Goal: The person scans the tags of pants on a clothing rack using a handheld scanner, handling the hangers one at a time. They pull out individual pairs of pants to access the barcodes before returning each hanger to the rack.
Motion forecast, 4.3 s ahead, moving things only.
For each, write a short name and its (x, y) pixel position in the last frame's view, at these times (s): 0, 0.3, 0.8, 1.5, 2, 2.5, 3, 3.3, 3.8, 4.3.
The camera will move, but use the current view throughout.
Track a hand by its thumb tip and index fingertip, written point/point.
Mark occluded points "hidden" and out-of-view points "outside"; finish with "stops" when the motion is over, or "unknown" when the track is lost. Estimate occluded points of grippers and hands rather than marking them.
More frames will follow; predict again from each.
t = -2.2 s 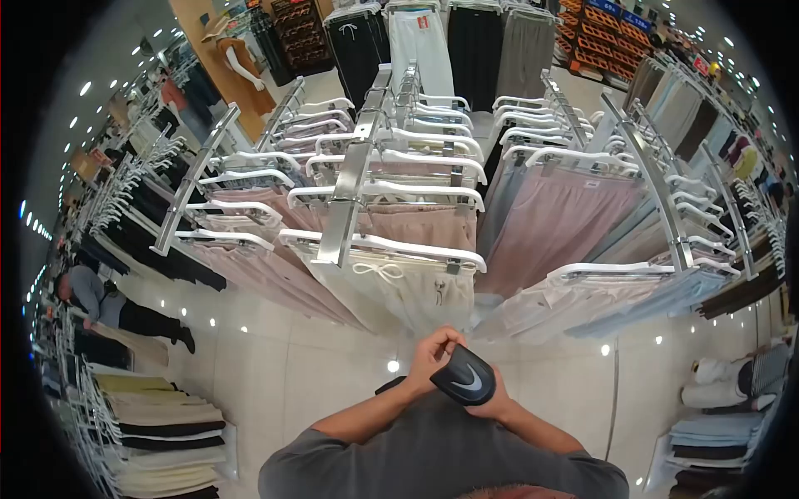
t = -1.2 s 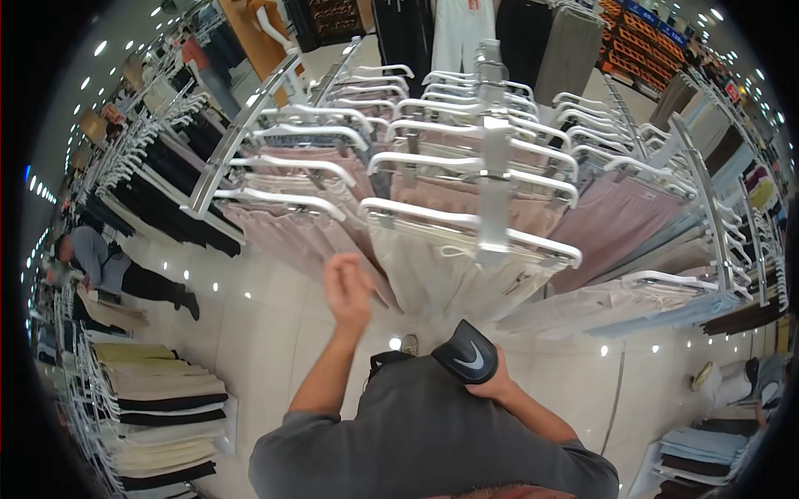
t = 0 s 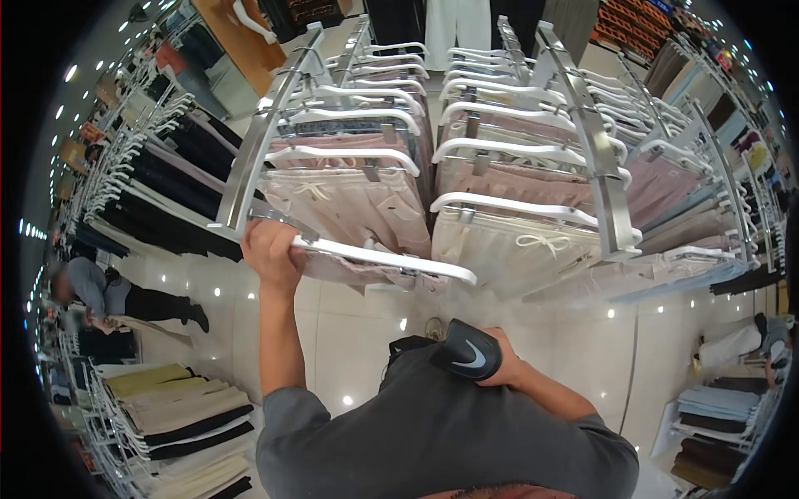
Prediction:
black handheld barcode scanner: (468, 352) (490, 371) (526, 369) (563, 368) (576, 370) (521, 372) (437, 368) (407, 362) (383, 357) (383, 354)
dusty pink pants on white hanger: (368, 269) (438, 278) (538, 298) (530, 273) stops
cream drawstring pants on white hanger: (518, 249) (518, 249) (518, 249) (533, 217) (532, 216) (449, 232) (360, 248) (344, 247) (342, 238) (337, 239)
left hand: (299, 236)/(293, 229) (421, 238)/(411, 224) (554, 269)/(560, 256) (528, 217)/(519, 207) (527, 215)/(515, 202) (444, 230)/(437, 214) (283, 211)/(276, 202) (244, 204)/(243, 192) (249, 210)/(246, 202) (293, 254)/(290, 251)
right hand: (462, 372)/(456, 340) (490, 387)/(482, 358) (528, 387)/(522, 356) (566, 384)/(559, 360) (578, 386)/(568, 359) (521, 388)/(512, 362) (438, 383)/(427, 356) (407, 376)/(397, 351) (383, 373)/(376, 348) (384, 368)/(377, 343)

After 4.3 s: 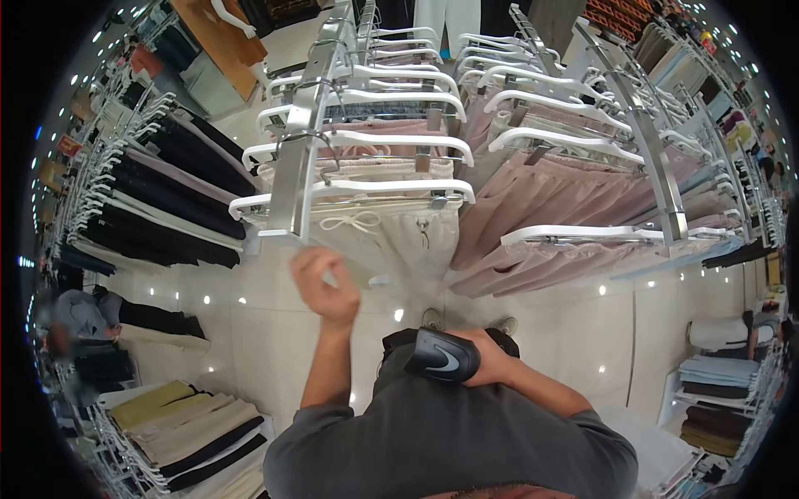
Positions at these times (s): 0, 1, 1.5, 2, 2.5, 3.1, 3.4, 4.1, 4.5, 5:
black handheld barcode scanner: (444, 357) (572, 350) (596, 337) (617, 332) (612, 327) (602, 323) (589, 325) (586, 322) (590, 326) (606, 332)
dusty pink pants on white hanger: (581, 261) (581, 261) (585, 237) (570, 231) (570, 231) (570, 231) (559, 237) (563, 232) (577, 228) (586, 235)
left hand: (335, 258)/(334, 255) (618, 260)/(625, 237) (620, 221)/(620, 200) (606, 242)/(606, 220) (603, 256)/(606, 240) (569, 243)/(586, 238) (581, 206)/(600, 193) (586, 212)/(593, 193) (589, 206)/(592, 194) (602, 208)/(613, 200)
right hand: (446, 371)/(436, 346) (562, 367)/(566, 337) (594, 358)/(591, 322) (618, 348)/(614, 322) (614, 346)/(608, 315) (602, 339)/(596, 313) (587, 342)/(583, 317) (587, 343)/(578, 311) (590, 347)/(584, 310) (605, 351)/(601, 319)

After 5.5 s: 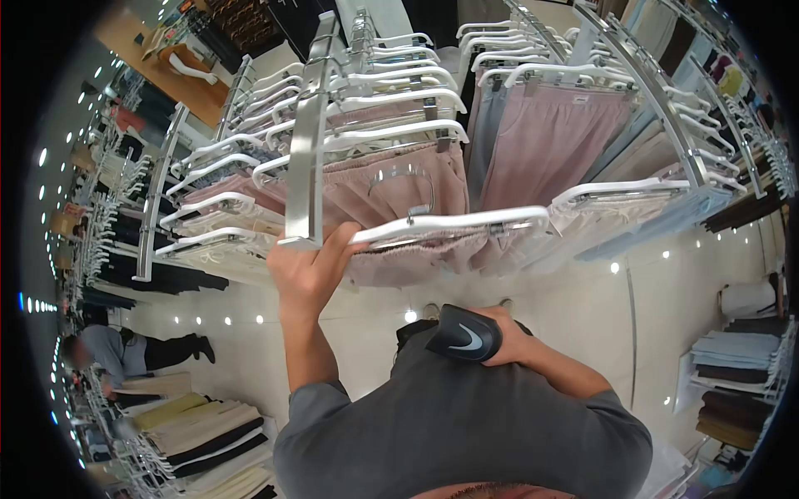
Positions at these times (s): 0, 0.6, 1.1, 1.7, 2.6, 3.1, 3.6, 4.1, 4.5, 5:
black handheld barcode scanner: (467, 334) (553, 330) (604, 308) (608, 289) (572, 282) (452, 314) (433, 304) (448, 312) (464, 312) (444, 304)
dusty pink pants on white hanger: (424, 253) (544, 280) (598, 249) (585, 236) stops
off-white pants on white hanger: (599, 222) (599, 222) (599, 222) (584, 195) (527, 199) (430, 226) (386, 236) (384, 234) (377, 236) (389, 224)
left hand: (361, 241)/(349, 229) (576, 246)/(577, 232) (637, 212)/(637, 202) (627, 184)/(611, 174) (524, 172)/(511, 168) (367, 211)/(341, 217) (311, 210)/(283, 218) (307, 209)/(284, 205) (304, 215)/(288, 209) (369, 241)/(367, 217)
right hand: (470, 357)/(455, 319) (537, 353)/(546, 306) (597, 332)/(599, 293) (608, 315)/(602, 268) (579, 301)/(567, 273) (465, 328)/(441, 304) (432, 332)/(422, 302) (442, 327)/(436, 320) (460, 330)/(458, 325) (436, 319)/(435, 315)

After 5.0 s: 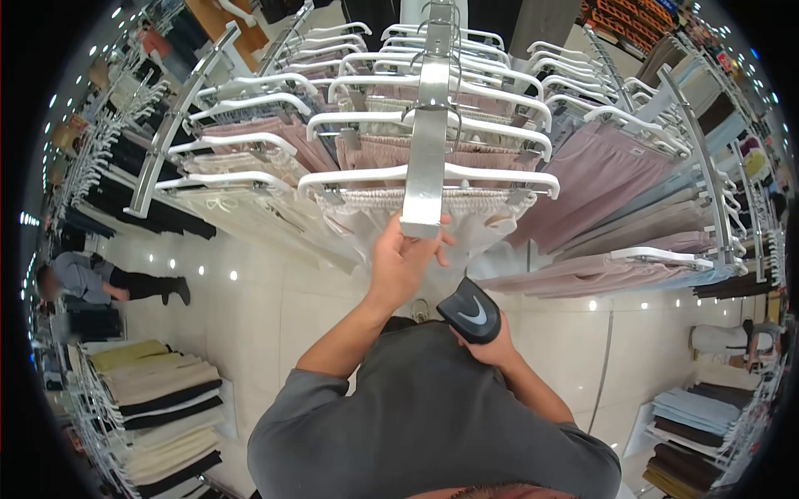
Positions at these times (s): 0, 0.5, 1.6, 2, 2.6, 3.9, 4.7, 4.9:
black handheld barcode scanner: (471, 312) (461, 331) (476, 466) (471, 435) (445, 385) (407, 300) (486, 356) (485, 358)
off-white pants on white hanger: (443, 218) (425, 224) (422, 370) (403, 306) (425, 259) (428, 235) stops
left hand: (435, 234)/(436, 207) (458, 232)/(457, 175) (418, 375)/(424, 341) (363, 240)/(357, 225) (402, 205)/(402, 178) (388, 322)/(397, 318) (398, 311)/(406, 308) (364, 282)/(371, 278)
right hand: (459, 326)/(459, 321) (449, 348)/(449, 341) (477, 488)/(464, 460) (452, 455)/(455, 441) (432, 408)/(436, 397) (388, 316)/(392, 315) (474, 364)/(478, 370) (474, 368)/(476, 372)

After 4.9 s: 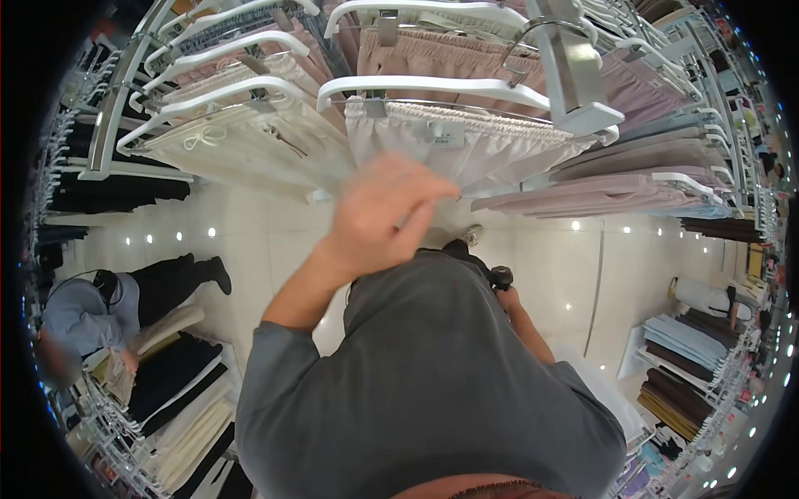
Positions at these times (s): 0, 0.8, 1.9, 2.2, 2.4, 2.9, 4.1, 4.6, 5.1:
black handheld barcode scanner: (501, 278) (496, 260) (495, 273) (500, 268) (499, 263) (493, 271) (544, 281) (595, 252) (630, 255)
off-white pants on white hanger: (456, 143) (440, 169) (470, 185) (480, 161) (477, 146) (461, 142) stops
left hand: (427, 198)/(442, 192) (466, 141)/(436, 132) (547, 152)/(555, 148) (529, 112)/(541, 105) (528, 93)/(536, 97) (498, 119)/(515, 144) (574, 279)/(576, 283) (612, 282)/(610, 276) (625, 243)/(624, 239)
right hand: (491, 290)/(493, 293) (493, 273)/(492, 272) (489, 288)/(493, 286) (496, 285)/(497, 283) (493, 281)/(496, 277) (485, 287)/(487, 286) (540, 296)/(544, 288) (586, 275)/(590, 268) (620, 268)/(623, 258)

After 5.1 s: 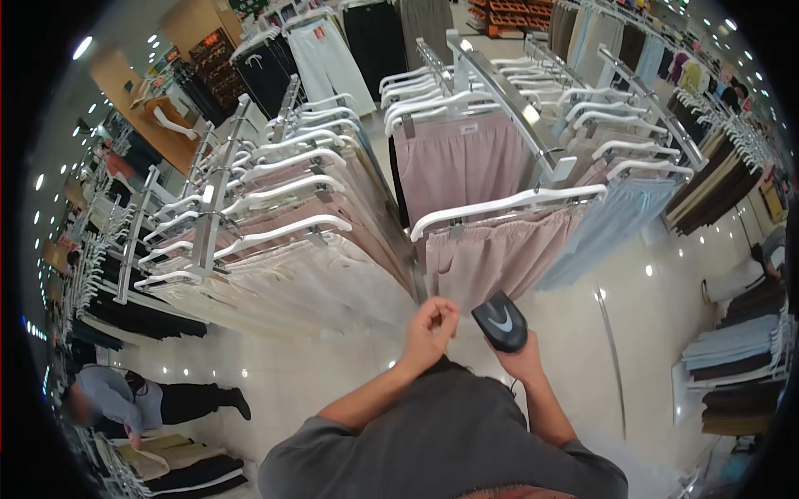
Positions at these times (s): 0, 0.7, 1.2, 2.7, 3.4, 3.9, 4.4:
black handheld barcode scanner: (501, 322) (580, 254) (627, 212) (725, 218) (713, 195) (699, 223) (675, 241)
dusty pink pants on white hanger: (499, 249) (499, 249) (505, 253) (635, 247) (628, 230) (623, 226) (623, 226)
light blue pants on white hanger: (614, 225) (614, 225) (614, 225) (614, 225) (614, 225) (620, 190) (622, 190)
left hand: (455, 315)/(455, 311) (442, 258)/(438, 253) (483, 217)/(477, 196) (667, 199)/(666, 191) (657, 186)/(656, 180) (645, 171)/(636, 167) (657, 162)/(647, 158)
right hand: (487, 341)/(493, 328) (552, 255)/(557, 248) (602, 215)/(616, 204) (709, 210)/(712, 210) (699, 192)/(698, 188) (686, 225)/(685, 213) (671, 255)/(666, 227)

